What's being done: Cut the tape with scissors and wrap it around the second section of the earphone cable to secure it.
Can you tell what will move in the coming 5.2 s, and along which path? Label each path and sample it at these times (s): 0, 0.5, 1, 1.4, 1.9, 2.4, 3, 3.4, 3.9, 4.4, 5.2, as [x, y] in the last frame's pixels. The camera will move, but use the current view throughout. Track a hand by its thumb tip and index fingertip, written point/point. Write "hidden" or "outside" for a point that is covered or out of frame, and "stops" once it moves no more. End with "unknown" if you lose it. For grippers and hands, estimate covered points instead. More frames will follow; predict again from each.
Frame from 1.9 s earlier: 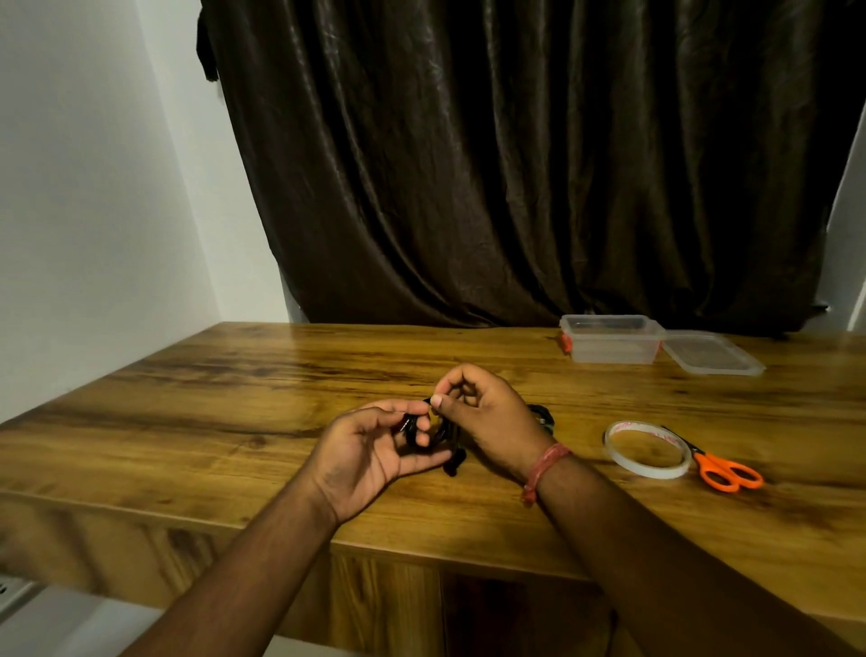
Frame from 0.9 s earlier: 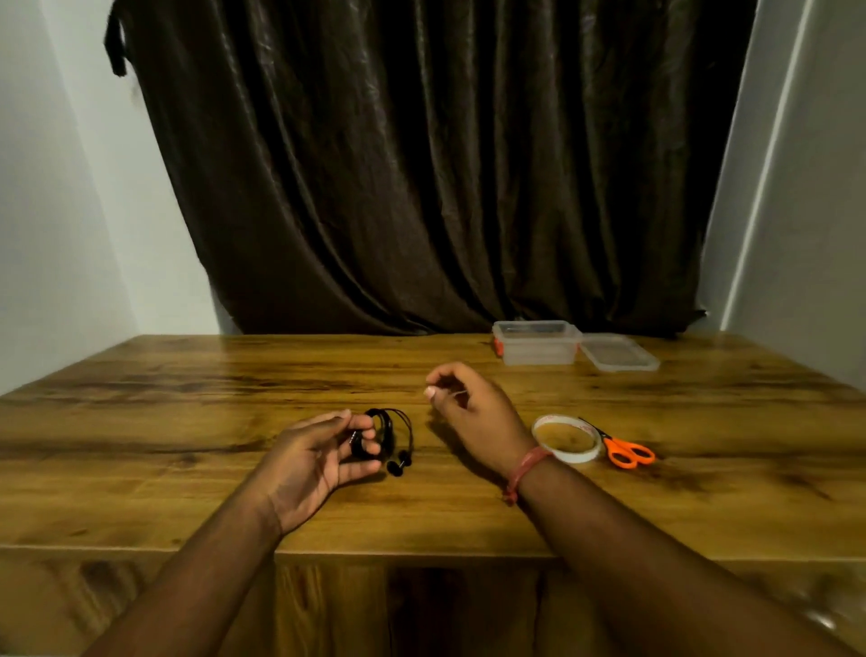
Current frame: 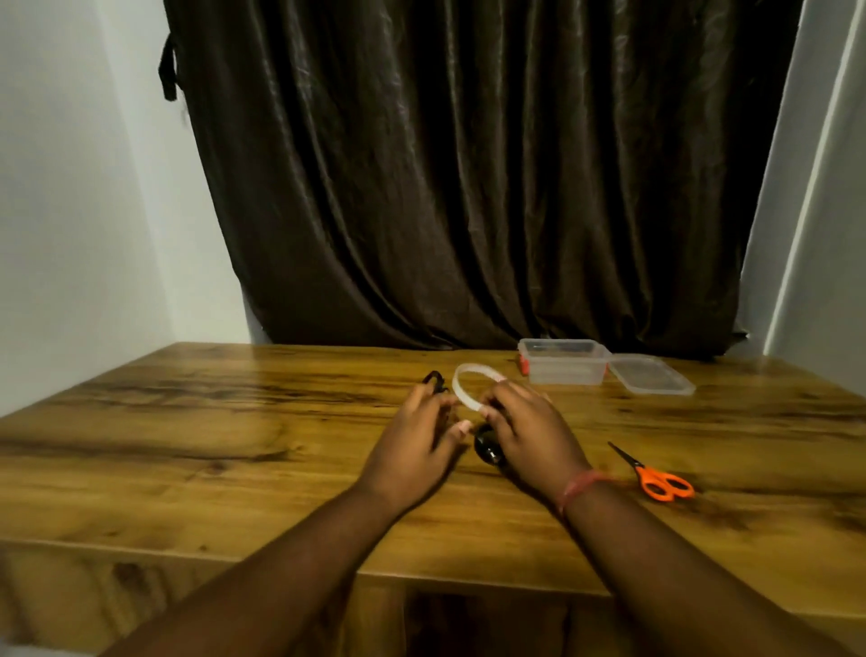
black wired earphones: [434, 383] [419, 386] [440, 405] [448, 415] [448, 410] [439, 400] [430, 401] [434, 403] [436, 408] [451, 417] [439, 405]
roll of clear tape: [480, 387] [467, 406] [468, 425] [467, 430] [474, 428] [468, 426] [469, 409] [471, 406] [474, 424] stops
left hand: [468, 421]/[458, 402] [443, 411]/[434, 397] [461, 429]/[458, 436] [466, 435]/[458, 448] [458, 429]/[460, 442] [456, 429]/[458, 422] [445, 421]/[443, 420] [447, 421]/[447, 423] [464, 433]/[463, 436] [463, 441]/[462, 451] [447, 440]/[463, 431]
right hand: [483, 410]/[480, 409] [476, 426]/[473, 425] [475, 430]/[468, 431] [469, 436]/[462, 436] [483, 421]/[475, 426] [469, 428]/[468, 427] [468, 427]/[469, 423] [474, 422]/[473, 417] [468, 433]/[463, 433] [475, 434]/[469, 434] [482, 425]/[477, 427]

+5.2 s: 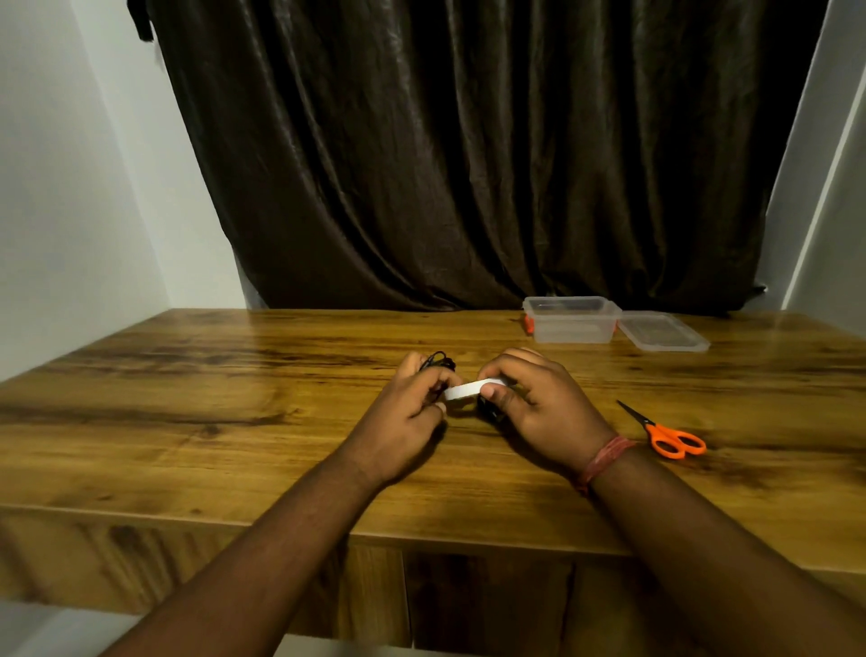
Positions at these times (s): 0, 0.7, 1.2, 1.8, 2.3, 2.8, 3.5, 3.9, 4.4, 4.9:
black wired earphones: [437, 364] [431, 369] [425, 371] [430, 365] [430, 365] [419, 362] [427, 362] [430, 364] stops
left hand: [446, 401]/[462, 391] [452, 388]/[451, 391] [445, 396]/[443, 399] [452, 386]/[450, 390] [448, 394]/[444, 396] [437, 383]/[435, 387] [444, 381]/[448, 385] [440, 384]/[447, 392] [453, 385]/[449, 393] [448, 384]/[448, 395]
right hand: [483, 384]/[477, 387] [471, 395]/[470, 385] [470, 397]/[470, 390] [475, 389]/[473, 384] [472, 392]/[472, 390] [479, 386]/[477, 388] [482, 385]/[480, 388] [481, 387]/[480, 390] [478, 390]/[478, 391] [484, 383]/[478, 388]

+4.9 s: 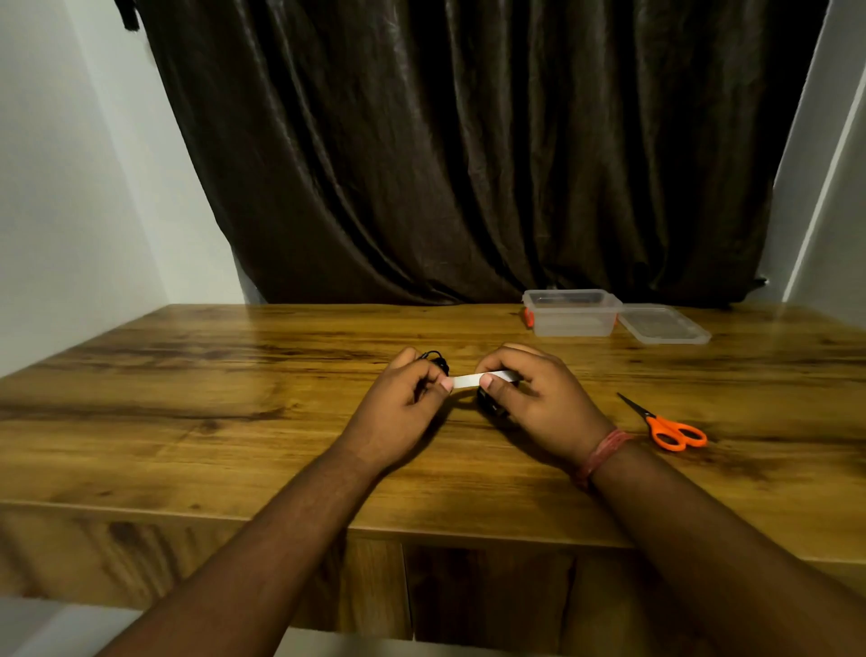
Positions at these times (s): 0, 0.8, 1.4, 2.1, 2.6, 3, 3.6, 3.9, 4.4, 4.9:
black wired earphones: [433, 363] [420, 352] [424, 358] [422, 354] [420, 354] [415, 352] [416, 354] [414, 354] [409, 352] [397, 348]
roll of clear tape: [482, 379] [480, 370] [469, 382] [456, 376] [457, 377] [456, 389] [447, 406] [447, 404] [442, 401] [438, 387]
orange-handled scissors: [664, 428] [664, 428] [664, 428] [664, 428] [664, 428] [664, 428] [653, 429] [599, 441] [521, 367] [402, 397]
left hand: [448, 378]/[448, 388] [424, 358]/[434, 366] [413, 365]/[421, 368] [417, 364]/[426, 367] [413, 360]/[424, 365] [409, 358]/[419, 356] [409, 359]/[421, 359] [407, 358]/[420, 361] [406, 358]/[417, 357] [395, 348]/[402, 349]
right hand: [484, 376]/[478, 381] [486, 356]/[500, 385] [495, 361]/[488, 381] [485, 374]/[463, 362] [489, 365]/[476, 361] [524, 359]/[515, 339] [665, 448]/[676, 441] [614, 452]/[618, 440] [505, 391]/[502, 412] [412, 386]/[363, 438]

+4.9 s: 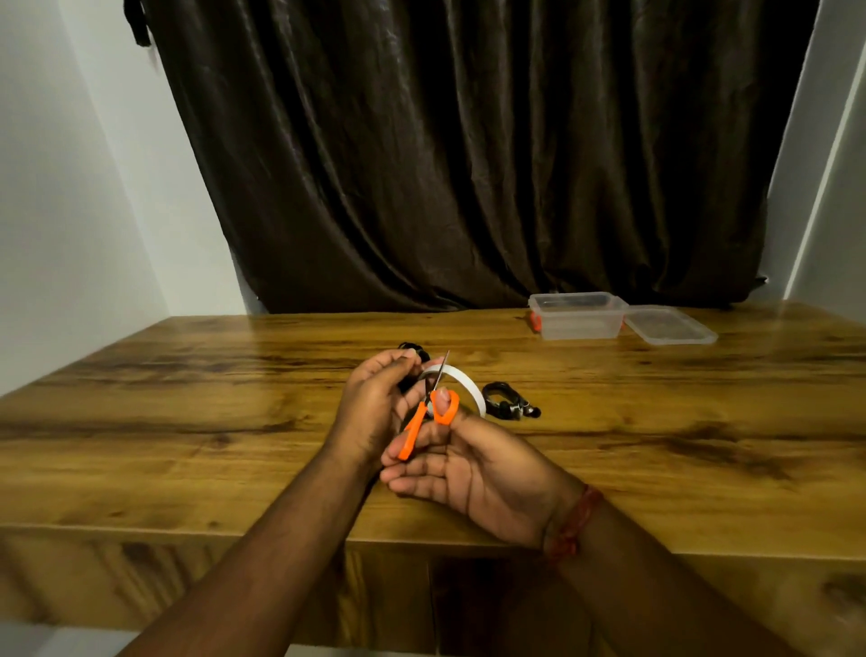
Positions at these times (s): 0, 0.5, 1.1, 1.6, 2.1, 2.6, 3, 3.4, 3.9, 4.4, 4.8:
black wired earphones: [413, 356] [413, 357] [417, 356] [413, 355] [402, 357] [406, 359] [411, 359] [422, 355] [419, 374] stops
roll of clear tape: [455, 394] [455, 394] [457, 398] [454, 396] [429, 408] [431, 411] [433, 413] [421, 407] [539, 421] [593, 426] [596, 418]
orange-handled scissors: [429, 406] [438, 409] [446, 406] [449, 408] [502, 459] [651, 418] [668, 419] [700, 421] [700, 421] [700, 421] [677, 419]
left hand: [410, 356]/[417, 357] [411, 354]/[422, 358] [415, 357]/[425, 359] [411, 355]/[421, 359] [399, 356]/[411, 353] [404, 358]/[416, 356] [407, 362]/[421, 357] [420, 363]/[431, 366] [410, 358]/[425, 364] [416, 360]/[430, 366] [416, 362]/[432, 370]
right hand: [435, 394]/[384, 449] [432, 403]/[389, 439] [433, 399]/[397, 428] [437, 403]/[414, 438] [510, 463]/[507, 498] [645, 423]/[673, 423] [578, 399]/[597, 390] [426, 428]/[426, 429] [561, 441]/[560, 444] [615, 444]/[609, 443] [652, 429]/[646, 408]

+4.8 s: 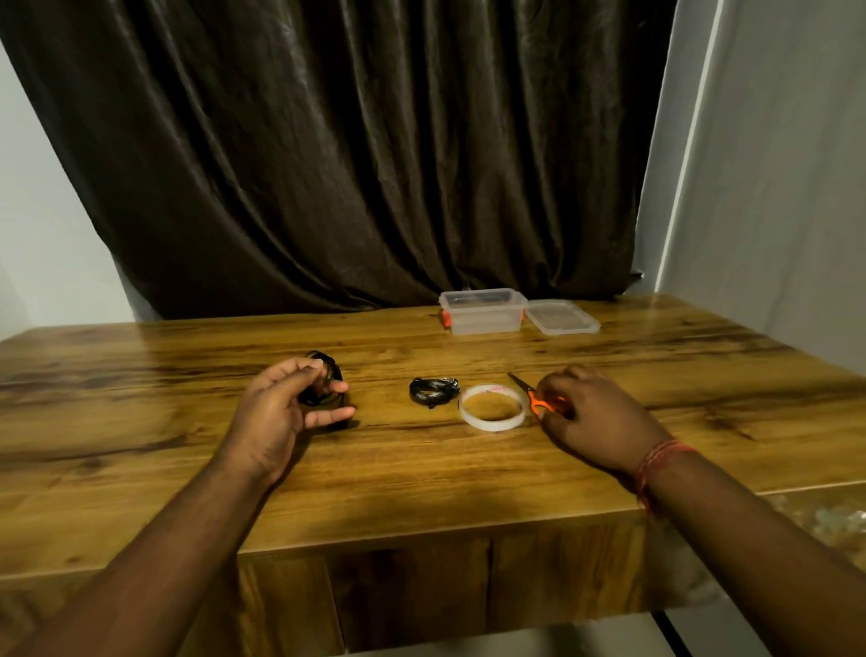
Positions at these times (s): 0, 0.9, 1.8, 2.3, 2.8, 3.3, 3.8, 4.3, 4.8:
black wired earphones: [322, 379] [326, 381] [355, 394] [355, 398] [353, 399] [361, 402] [365, 408] stops
roll of clear tape: [492, 406] [499, 392] stops
orange-handled scissors: [540, 401] [556, 385] stops
left hand: [316, 364]/[330, 371] [319, 368]/[333, 372] [358, 387]/[363, 394] [357, 392]/[364, 401] [357, 392]/[362, 400] [359, 382]/[373, 403] [356, 381]/[369, 381] [352, 391]/[357, 389] [358, 385]/[361, 394]
right hand: [538, 412]/[535, 394] [502, 390]/[501, 386] [359, 386]/[363, 389] [370, 391]/[375, 385] [372, 389]/[371, 399] [402, 354]/[399, 365] [380, 368]/[379, 380] [383, 371]/[379, 381] [373, 374]/[368, 380]

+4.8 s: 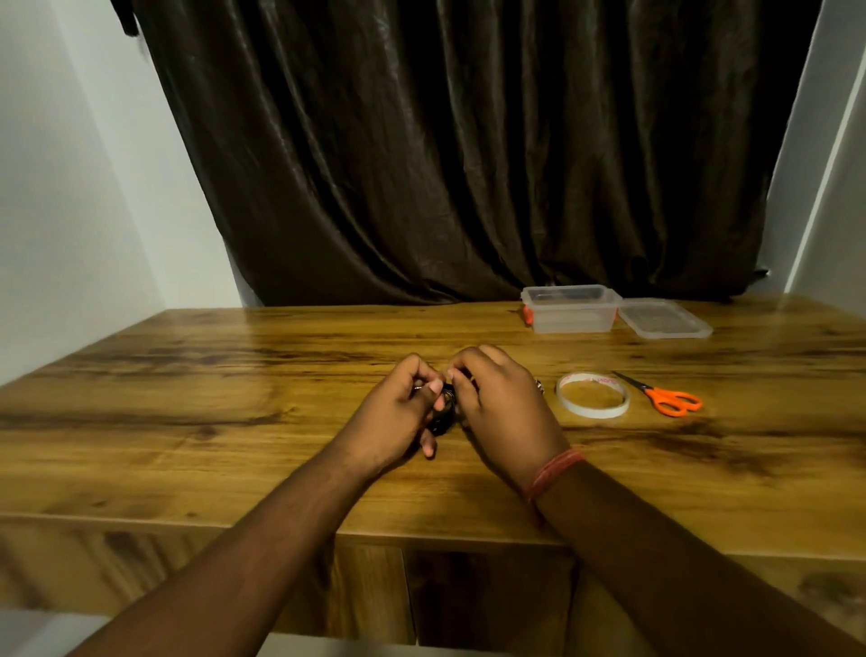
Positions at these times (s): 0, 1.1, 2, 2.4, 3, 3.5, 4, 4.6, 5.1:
black wired earphones: [442, 408] [459, 400] [453, 405] [442, 406] [434, 402] [446, 397] [448, 403] [444, 400] [445, 407]
left hand: [438, 380]/[441, 390] [451, 388]/[455, 396] [444, 388]/[446, 391] [445, 386]/[445, 392] [435, 382]/[434, 379] [435, 375]/[443, 364] [440, 383]/[449, 385] [449, 390]/[452, 390] [440, 387]/[444, 383]
right hand: [454, 369]/[449, 376] [471, 361]/[463, 371] [465, 384]/[458, 384] [458, 399]/[447, 390] [435, 396]/[442, 391] [456, 394]/[438, 372] [457, 392]/[453, 388] [448, 391]/[451, 389] [449, 394]/[442, 392]

